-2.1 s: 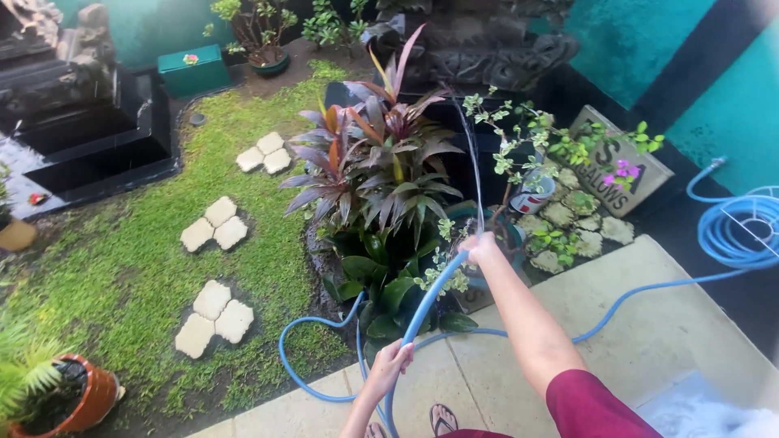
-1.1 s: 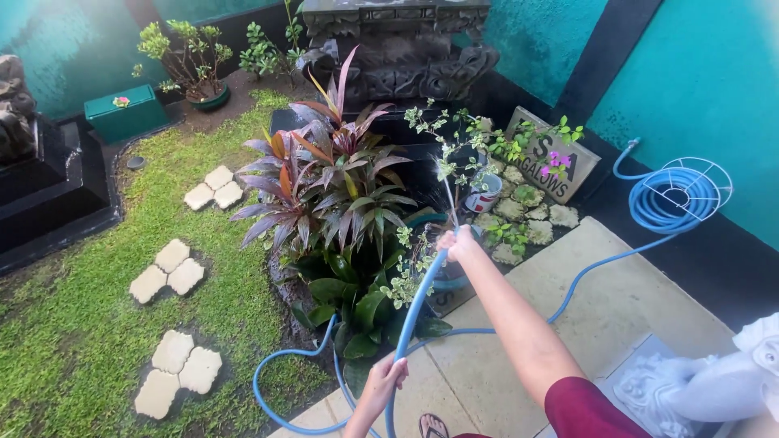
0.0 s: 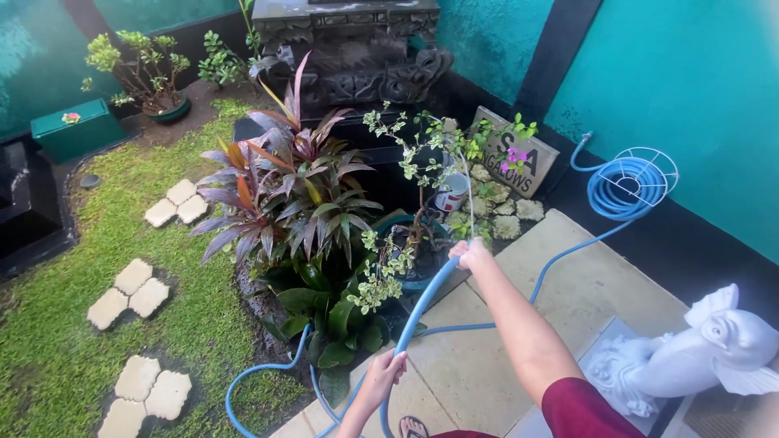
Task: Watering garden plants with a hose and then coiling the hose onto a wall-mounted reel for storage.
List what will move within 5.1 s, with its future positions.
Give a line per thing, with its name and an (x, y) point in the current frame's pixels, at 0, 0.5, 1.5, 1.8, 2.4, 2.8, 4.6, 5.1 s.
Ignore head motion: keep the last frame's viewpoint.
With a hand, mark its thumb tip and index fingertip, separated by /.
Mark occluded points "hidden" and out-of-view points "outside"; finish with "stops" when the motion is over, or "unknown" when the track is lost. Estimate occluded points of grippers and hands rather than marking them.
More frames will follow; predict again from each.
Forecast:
blue garden hose: (420, 307) (439, 288) (436, 310) (433, 308) (439, 313) (444, 322) hidden hidden
left hand: (405, 350)/(404, 370) (422, 332)/(421, 350) (418, 358)/(416, 376) (420, 362)/(419, 379) (422, 356)/(421, 374) (423, 364)/(419, 383) unknown
right hand: (481, 235)/(469, 244) (514, 216)/(495, 225) (489, 240)/(479, 249) (474, 229)/(468, 242) (510, 250)/(494, 255) (514, 260)/(500, 266) (621, 148)/(624, 145) (577, 134)/(580, 131)

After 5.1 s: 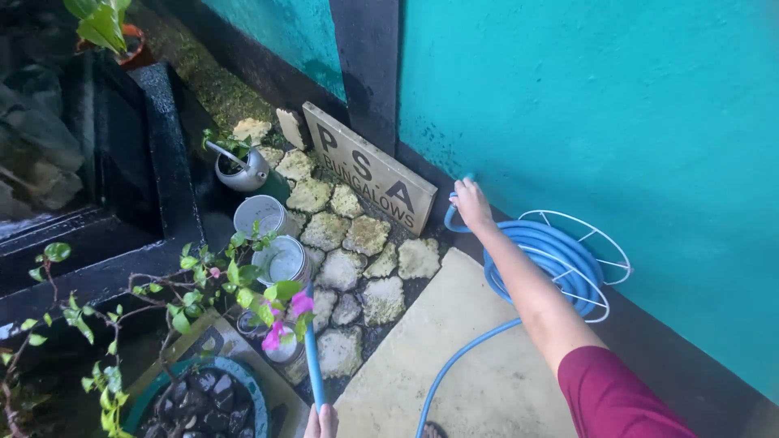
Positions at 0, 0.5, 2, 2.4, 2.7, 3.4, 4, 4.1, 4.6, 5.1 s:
blue garden hose: hidden (315, 373) (456, 380) (448, 345) (485, 361) (563, 388) (687, 403) (740, 401) outside (707, 405)
metal tap handle: (458, 192) (472, 200) stops
right hand: (450, 199)/(457, 190) (450, 257)/(458, 243) (480, 357)/(479, 352) (483, 337)/(487, 310) (499, 419)/(468, 401) (599, 301)/(589, 299) (649, 260)/(638, 261) (675, 261)/(674, 263) (767, 370)/(748, 365) outside

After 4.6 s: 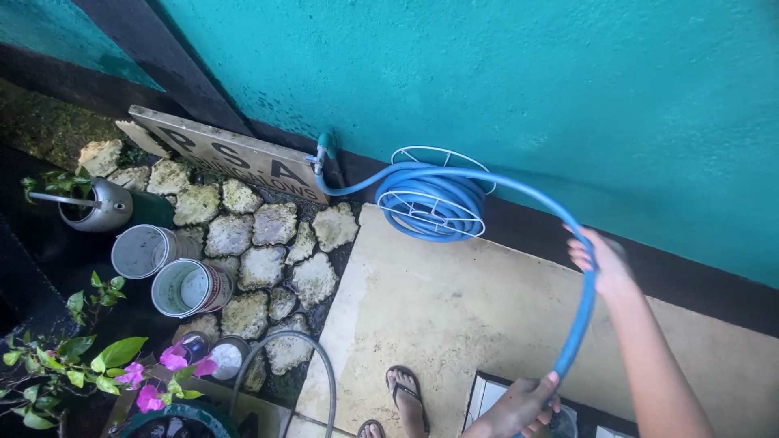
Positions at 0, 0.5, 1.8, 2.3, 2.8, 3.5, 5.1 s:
blue garden hose: (584, 310) (533, 275) (590, 271) (548, 292) (630, 270) (521, 296) (421, 250)
left hand: (553, 368)/(555, 409) (514, 332)/(518, 357) (459, 304)/(463, 276) (482, 187)/(479, 183) (647, 339)/(633, 352) (467, 372)/(471, 367) (395, 246)/(366, 254)
right hand: (574, 227)/(565, 227) (533, 384)/(516, 356) (693, 206)/(657, 230) (558, 424)/(538, 430) (498, 422)/(481, 389) (459, 322)/(461, 317) (397, 313)/(404, 290)

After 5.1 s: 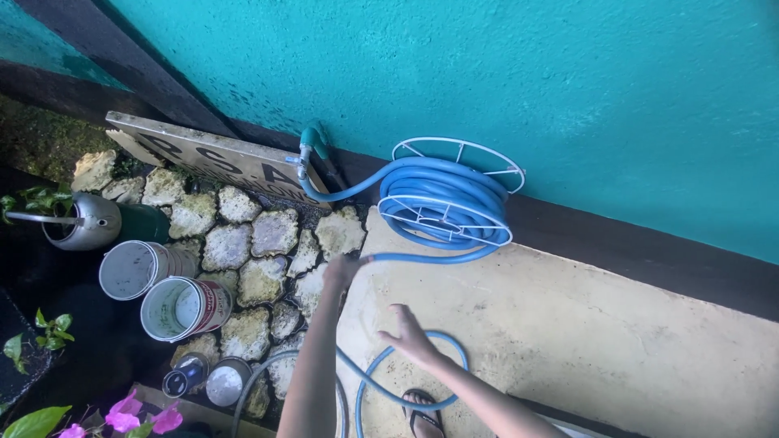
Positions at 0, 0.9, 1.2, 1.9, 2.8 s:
blue garden hose: (408, 258) (365, 307) (332, 338) (326, 207) (405, 141)
left hand: (377, 254)/(349, 264) (334, 340)/(347, 384) unknown
right hand: (375, 331)/(386, 304) (339, 333)/(339, 320) (353, 275)/(348, 278) (300, 291)/(304, 268) (428, 183)/(424, 177)

